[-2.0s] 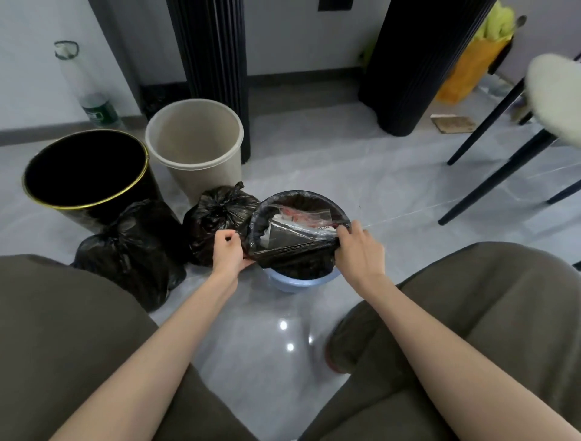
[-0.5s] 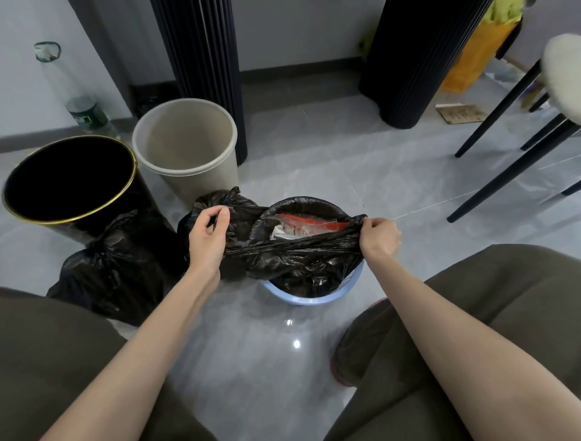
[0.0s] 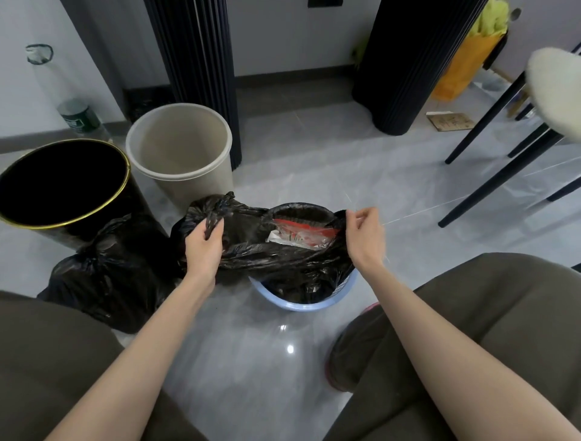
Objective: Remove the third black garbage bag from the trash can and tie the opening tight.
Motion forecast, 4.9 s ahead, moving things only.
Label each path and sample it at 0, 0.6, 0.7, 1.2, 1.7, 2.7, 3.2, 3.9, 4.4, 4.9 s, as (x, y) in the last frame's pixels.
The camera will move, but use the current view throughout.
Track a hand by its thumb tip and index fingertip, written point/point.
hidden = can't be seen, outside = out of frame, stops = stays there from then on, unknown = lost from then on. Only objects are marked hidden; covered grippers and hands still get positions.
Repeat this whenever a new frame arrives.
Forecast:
black garbage bag: (292, 253) (295, 266) (293, 266) (296, 267) (295, 268) (304, 284) (307, 289) (280, 272) (277, 273) (283, 228)
blue mesh trash can: (303, 276) (303, 276) (303, 276) (303, 276) (303, 276) (303, 276) (303, 276) (272, 302) (274, 295) (296, 286)
left hand: (222, 219)/(231, 217) (241, 232)/(237, 231) (234, 234)/(239, 239) (231, 233)/(243, 229) (238, 236)/(248, 228) (290, 272)/(293, 232) (292, 251)/(291, 252) (258, 213)/(258, 218) (252, 215)/(255, 214) (231, 158)/(232, 154)
right hand: (349, 210)/(355, 216) (356, 219)/(351, 221) (340, 223)/(343, 220) (342, 236)/(345, 231) (339, 240)/(341, 237) (312, 267)/(319, 250) (311, 257)/(321, 241) (259, 353)/(257, 325) (277, 340)/(265, 330) (304, 336)/(297, 318)

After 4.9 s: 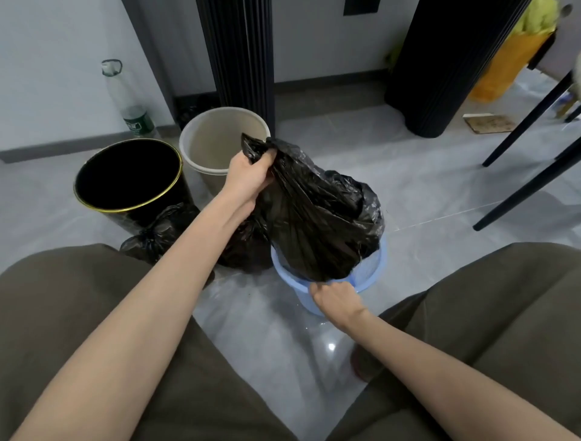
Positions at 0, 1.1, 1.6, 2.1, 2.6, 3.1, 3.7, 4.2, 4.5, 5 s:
black garbage bag: (320, 215) (271, 198) (280, 235) (299, 267) (309, 281) (285, 279) (259, 290) (256, 322) (261, 327) (264, 321)
blue mesh trash can: (329, 271) (356, 203) (354, 185) (351, 173) stops
left hand: (277, 150)/(278, 147) (240, 141)/(247, 135) (282, 191)/(286, 183) (288, 222)/(293, 219) (293, 233)/(298, 228) (232, 231)/(239, 228) (174, 244)/(188, 236) (196, 240)/(211, 237) (208, 238)/(220, 236) (180, 236)/(189, 233)
right hand: (334, 319)/(327, 302) (358, 241)/(349, 234) (349, 214)/(344, 208) (321, 202)/(317, 193) (298, 260)/(305, 252) (332, 218)/(321, 227) (327, 226)/(332, 217) (201, 309)/(233, 248) (215, 291)/(232, 289) (214, 284)/(224, 295)

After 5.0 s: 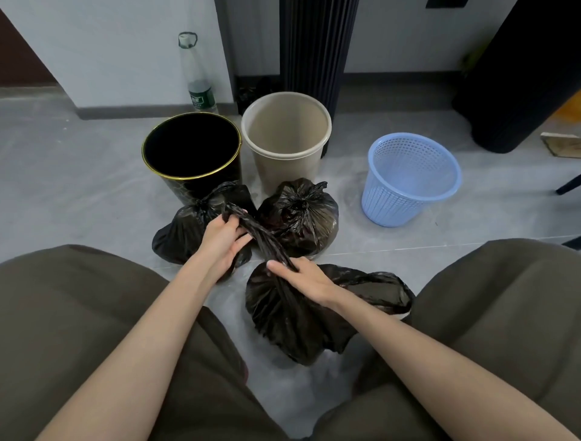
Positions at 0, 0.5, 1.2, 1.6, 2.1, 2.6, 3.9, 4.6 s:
black garbage bag: (307, 311) (322, 308) (326, 299) (333, 304) (325, 305) (319, 309) (297, 300) (294, 304)
left hand: (239, 213)/(249, 212) (248, 226)/(244, 205) (284, 231)/(299, 234) (309, 247)/(300, 268) (282, 244)/(268, 264) (277, 225)/(282, 225) (266, 222)/(273, 216) (331, 298)/(319, 232)
right hand: (265, 266)/(270, 278) (304, 268)/(310, 274) (299, 261)/(305, 263) (300, 266)/(303, 265) (308, 264)/(309, 262) (297, 272)/(301, 273) (341, 270)/(344, 265) (326, 247)/(317, 253)

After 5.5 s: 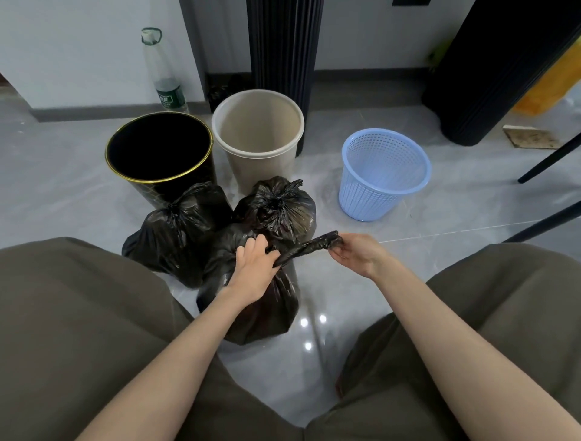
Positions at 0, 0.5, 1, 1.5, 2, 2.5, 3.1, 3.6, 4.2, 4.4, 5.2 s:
black garbage bag: (256, 296) (264, 300) (276, 301) (264, 302) (262, 301) (277, 303) (277, 303) (301, 307) (305, 308) (304, 310) (296, 308)
left hand: (279, 259)/(276, 256) (282, 263)/(278, 261) (293, 258)/(280, 262) (291, 257)/(280, 261) (284, 258)/(278, 258) (290, 261)/(281, 266) (290, 260)/(282, 265) (273, 263)/(291, 254) (286, 251)/(284, 247) (293, 257)/(289, 253) (280, 254)/(267, 258)
right hand: (335, 237)/(331, 236) (304, 268)/(306, 266) (302, 236)/(298, 252) (297, 243)/(298, 254) (294, 250)/(302, 268) (307, 258)/(301, 252) (313, 233)/(309, 238) (308, 244)/(296, 253) (305, 253)/(299, 261) (301, 260)/(298, 272) (303, 259)/(296, 267)

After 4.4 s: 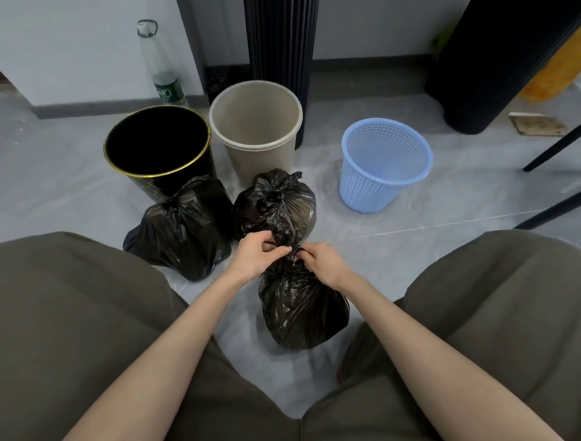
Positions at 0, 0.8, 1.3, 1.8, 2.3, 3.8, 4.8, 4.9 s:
black garbage bag: (302, 302) (294, 300) (290, 303) (278, 307) (291, 295) (287, 294) (294, 293) (294, 293)
left hand: (291, 249)/(287, 245) (278, 246)/(265, 250) (298, 238)/(288, 252) (292, 230)/(285, 245) (273, 258)/(285, 241) (272, 242)/(274, 248) (249, 255)/(249, 254) (253, 240)/(253, 246)
right hand: (300, 252)/(296, 263) (301, 251)/(294, 259) (289, 251)/(291, 269) (277, 257)/(281, 275) (299, 233)/(286, 245) (299, 239)/(291, 249) (334, 267)/(334, 268) (329, 249)/(326, 255)

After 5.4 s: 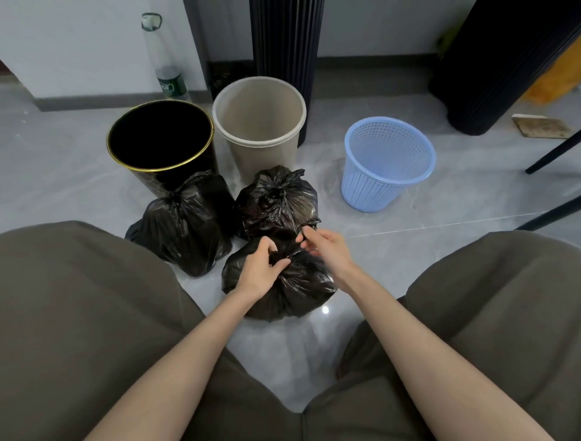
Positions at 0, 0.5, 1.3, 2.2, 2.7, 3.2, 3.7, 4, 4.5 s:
black garbage bag: (283, 280) (276, 292) (282, 292) (282, 291) (289, 305) (297, 297) (291, 289) (283, 298) (292, 293)
left hand: (286, 258)/(277, 253) (280, 254)/(283, 263) (275, 244)/(291, 243) (267, 245)/(263, 264) (279, 238)/(277, 257) (287, 255)/(281, 258) (275, 252)/(279, 263) (269, 239)/(296, 228) (265, 260)/(282, 260)
right hand: (302, 227)/(296, 240) (299, 243)/(301, 235) (279, 273)/(276, 272) (294, 258)/(290, 271) (285, 280)/(285, 290) (294, 256)/(297, 261) (295, 272)/(301, 263) (301, 281)/(294, 276) (311, 268)/(299, 252)

